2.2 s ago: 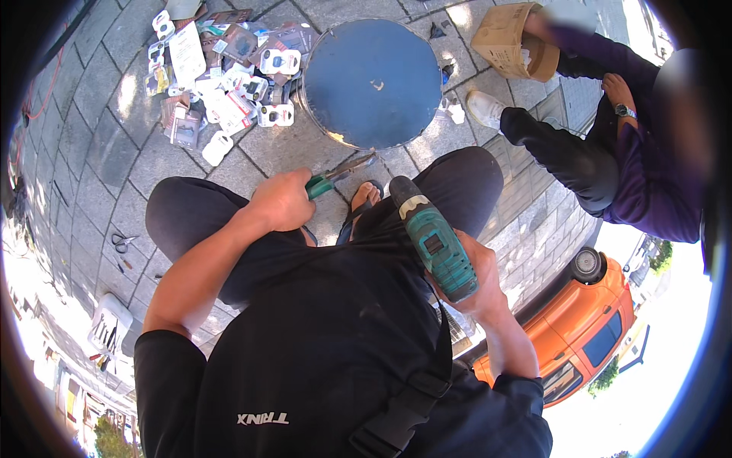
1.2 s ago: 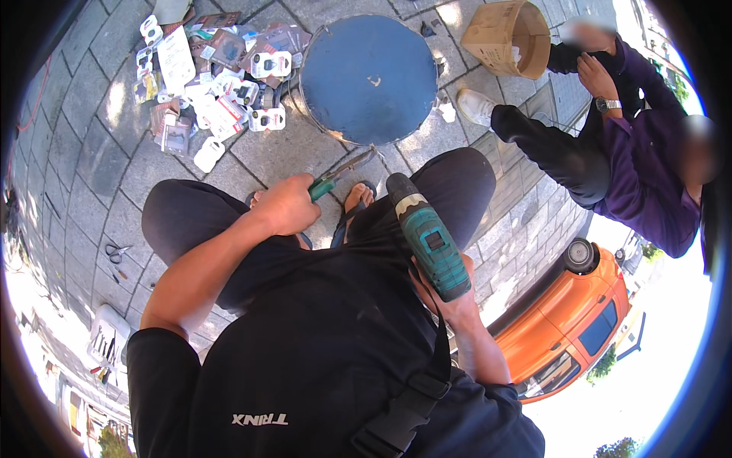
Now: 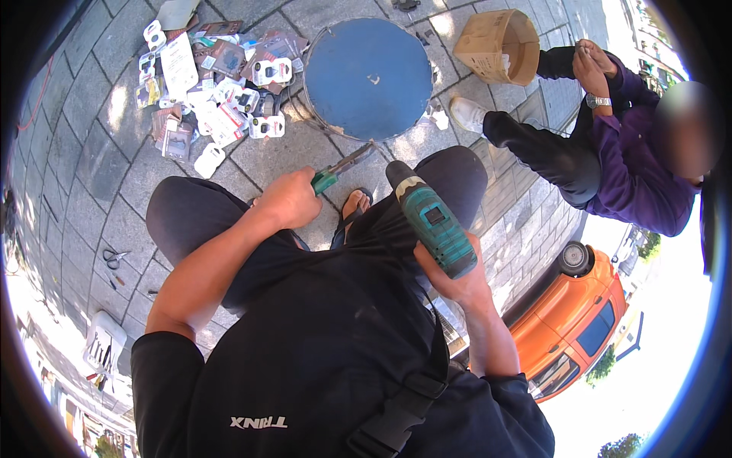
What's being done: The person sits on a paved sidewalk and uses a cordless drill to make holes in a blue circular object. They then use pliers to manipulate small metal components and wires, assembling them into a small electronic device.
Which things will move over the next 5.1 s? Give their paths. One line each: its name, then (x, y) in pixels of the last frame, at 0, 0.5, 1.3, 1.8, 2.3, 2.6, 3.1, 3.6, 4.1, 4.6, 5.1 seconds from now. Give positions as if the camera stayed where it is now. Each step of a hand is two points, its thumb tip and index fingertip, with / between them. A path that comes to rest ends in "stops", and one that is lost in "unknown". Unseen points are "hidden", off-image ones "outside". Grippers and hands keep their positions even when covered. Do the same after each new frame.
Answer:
teal cordless drill: (432, 221) (434, 219) (431, 214) (435, 214) (433, 210) (435, 208) (441, 204) (438, 202) (440, 197) (452, 207) (442, 220)
right hand: (418, 252)/(425, 231) (419, 250)/(426, 228) (419, 246)/(427, 230) (420, 246)/(430, 228) (423, 244)/(431, 226) (425, 244)/(432, 226) (429, 239)/(436, 224) (426, 234)/(433, 228) (426, 227)/(435, 224) (438, 238)/(441, 228) (430, 251)/(433, 238)

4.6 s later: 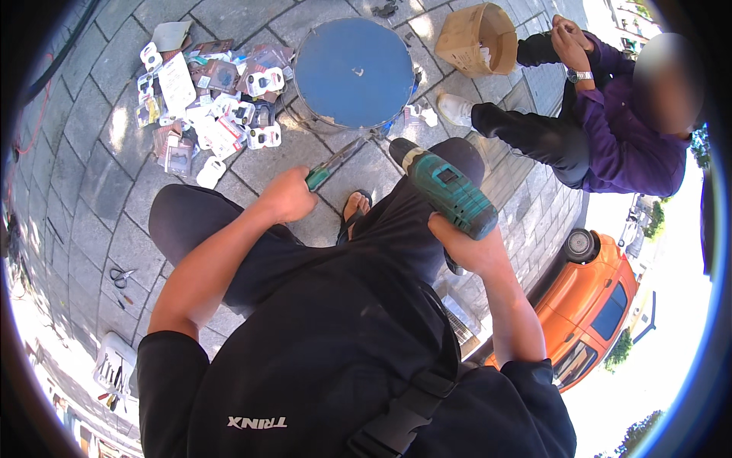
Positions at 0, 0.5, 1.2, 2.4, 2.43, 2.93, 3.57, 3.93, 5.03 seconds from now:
teal cordless drill: (445, 189) (437, 201) (439, 194) (431, 193) (430, 193) (428, 188) (428, 188) (429, 191) (418, 187)
right hand: (435, 220)/(437, 210) (429, 233)/(430, 221) (429, 227)/(431, 216) (424, 226)/(427, 214) (423, 226)/(427, 214) (422, 219)/(425, 208) stops

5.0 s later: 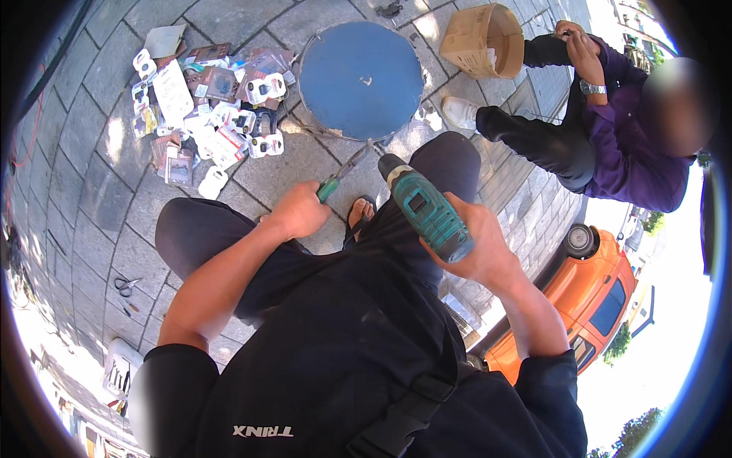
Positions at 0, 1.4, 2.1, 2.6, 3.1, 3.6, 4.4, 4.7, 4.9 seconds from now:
teal cordless drill: (426, 208) (419, 179) (410, 152) (467, 138) (482, 175) (411, 200) (474, 182) stops
green-handled pliers: (336, 180) (342, 178) (341, 184) (324, 193) (324, 185) (326, 170) (332, 175) (357, 160) (375, 132)
small bent metal clip: (371, 144) (372, 146) (372, 150) (360, 167) (365, 146) (370, 136) (381, 135) (413, 119) (439, 85)
left hand: (324, 208)/(316, 202) (321, 206)/(318, 199) (322, 212)/(317, 206) (304, 219)/(297, 205) (313, 205)/(308, 189) (319, 194)/(312, 175) (317, 204)/(313, 193) (338, 186)/(333, 170) (360, 155)/(354, 140)
right hand: (431, 239)/(439, 219) (443, 219)/(447, 193) (455, 200)/(456, 174) (476, 200)/(470, 182) (474, 202)/(476, 191) (411, 215)/(417, 205) (446, 140)/(436, 135) (428, 134)/(419, 116) (453, 100)/(440, 84)

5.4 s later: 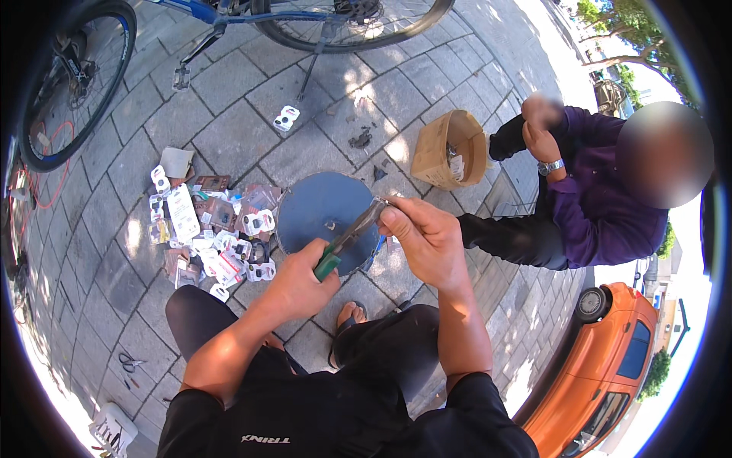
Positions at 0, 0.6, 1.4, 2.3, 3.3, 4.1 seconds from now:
teal cordless drill: (403, 307) hidden hidden (408, 299) hidden (495, 275)
green-handled pliers: (341, 246) (341, 250) (333, 253) (279, 319) (282, 313) (313, 316)
small bent metal clip: (381, 203) (383, 205) (328, 203) (286, 283) (284, 272) (309, 275)
left hand: (331, 274)/(328, 265) (348, 278)/(336, 270) (327, 319)/(343, 303) (297, 337)/(284, 338) (298, 328)/(289, 332) (323, 328)/(317, 331)
right hand: (386, 216)/(381, 202) (383, 224)/(377, 210) (323, 274)/(320, 250) (399, 302)/(408, 294) (393, 331)/(402, 329) (463, 303)/(465, 277)

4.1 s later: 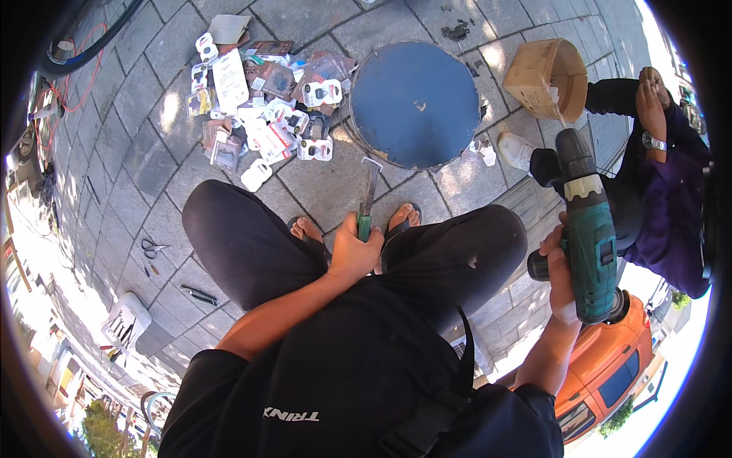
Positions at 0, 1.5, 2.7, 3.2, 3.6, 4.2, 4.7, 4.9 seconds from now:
teal cordless drill: (588, 232) (479, 202) (447, 195) (437, 194) (433, 190) (436, 200) stops
small bent metal clip: (373, 163) (368, 154) (374, 155) (382, 156) stops
right hand: (551, 250)/(561, 220) (471, 239)/(468, 222) (473, 234)/(472, 200) (461, 226)/(473, 192) (471, 225)/(468, 179) (469, 223)/(474, 184) (471, 224)/(473, 187) (469, 228)/(475, 191)

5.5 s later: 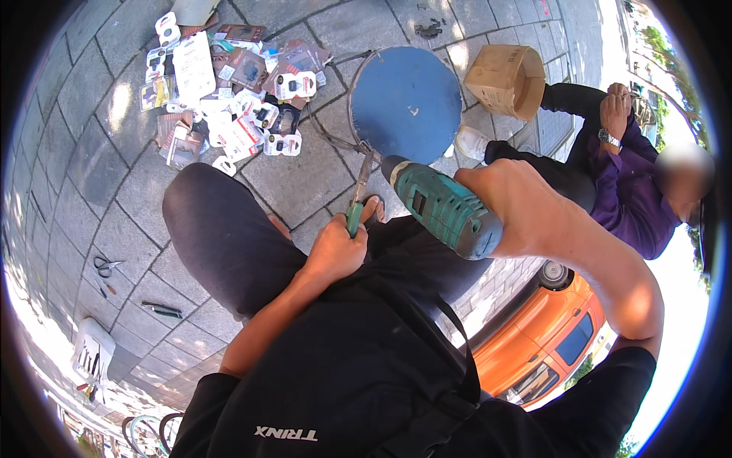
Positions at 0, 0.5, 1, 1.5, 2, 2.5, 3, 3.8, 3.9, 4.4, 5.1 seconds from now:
teal cordless drill: (441, 206) (439, 200) (474, 204) (516, 218) (432, 211) hidden hidden hidden hidden (488, 204) hidden
green-handled pliers: (358, 199) (357, 199) (351, 191) (341, 193) (331, 193) (335, 191) (317, 198) (441, 99) stops
small bent metal clip: (367, 149) (372, 149) (364, 144) (355, 142) (345, 146) (357, 146) (380, 138) (422, 124) (421, 118) (406, 67) (401, 69)
left hand: (360, 224)/(350, 225) (358, 224)/(345, 226) (351, 215)/(342, 218) (342, 215)/(335, 219) (331, 221)/(320, 224) (334, 220)/(323, 222) (318, 230)/(312, 221) (422, 133)/(422, 111) (419, 126)/(419, 109) (414, 53)/(410, 53) (404, 56)/(399, 55)
right hand: (470, 233)/(476, 203) (462, 234)/(464, 209) (466, 223)/(469, 211) (502, 238)/(508, 222) (422, 229)/(427, 228) (391, 155)/(393, 146) (388, 165)/(388, 152) (430, 136)/(433, 127) (429, 131)/(430, 120) (448, 92)/(447, 91) (435, 80)/(432, 77)

